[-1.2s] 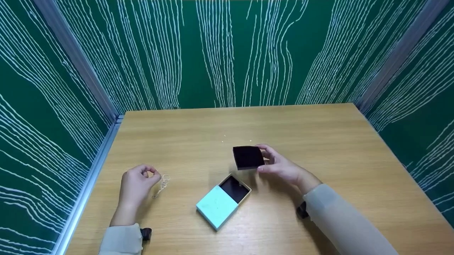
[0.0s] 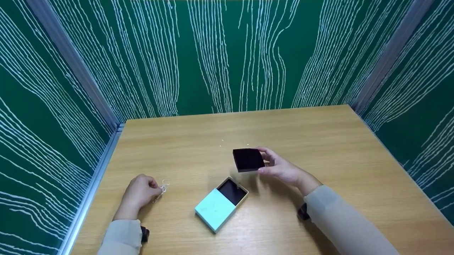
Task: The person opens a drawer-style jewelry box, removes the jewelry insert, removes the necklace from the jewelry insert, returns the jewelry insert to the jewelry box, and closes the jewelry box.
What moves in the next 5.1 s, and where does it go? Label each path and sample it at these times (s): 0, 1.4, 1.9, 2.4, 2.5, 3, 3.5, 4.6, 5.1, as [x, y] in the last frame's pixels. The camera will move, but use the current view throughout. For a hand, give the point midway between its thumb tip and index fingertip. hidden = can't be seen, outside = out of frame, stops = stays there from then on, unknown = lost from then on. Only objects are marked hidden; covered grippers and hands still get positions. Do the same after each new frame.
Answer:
black jewelry insert: [248, 159] [248, 162] [248, 163] [247, 164] [247, 165] [245, 169] [241, 178] [233, 188] [230, 190]
left hand: [168, 190] [210, 197] [222, 209] [220, 215] stops
right hand: [265, 158] [264, 160] [264, 161] [264, 163] [264, 163] [261, 165] [258, 174] [247, 184] [243, 186]

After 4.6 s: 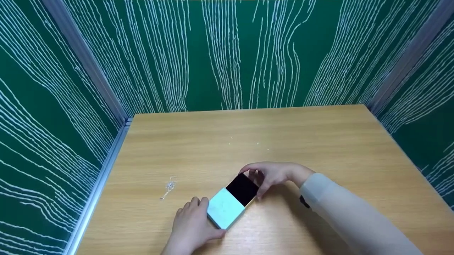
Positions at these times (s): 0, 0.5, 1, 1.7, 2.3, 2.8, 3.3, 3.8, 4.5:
right hand: [257, 185] [253, 186] [253, 182] [253, 188] [259, 182] [259, 185] [257, 188] [252, 193] [248, 198]

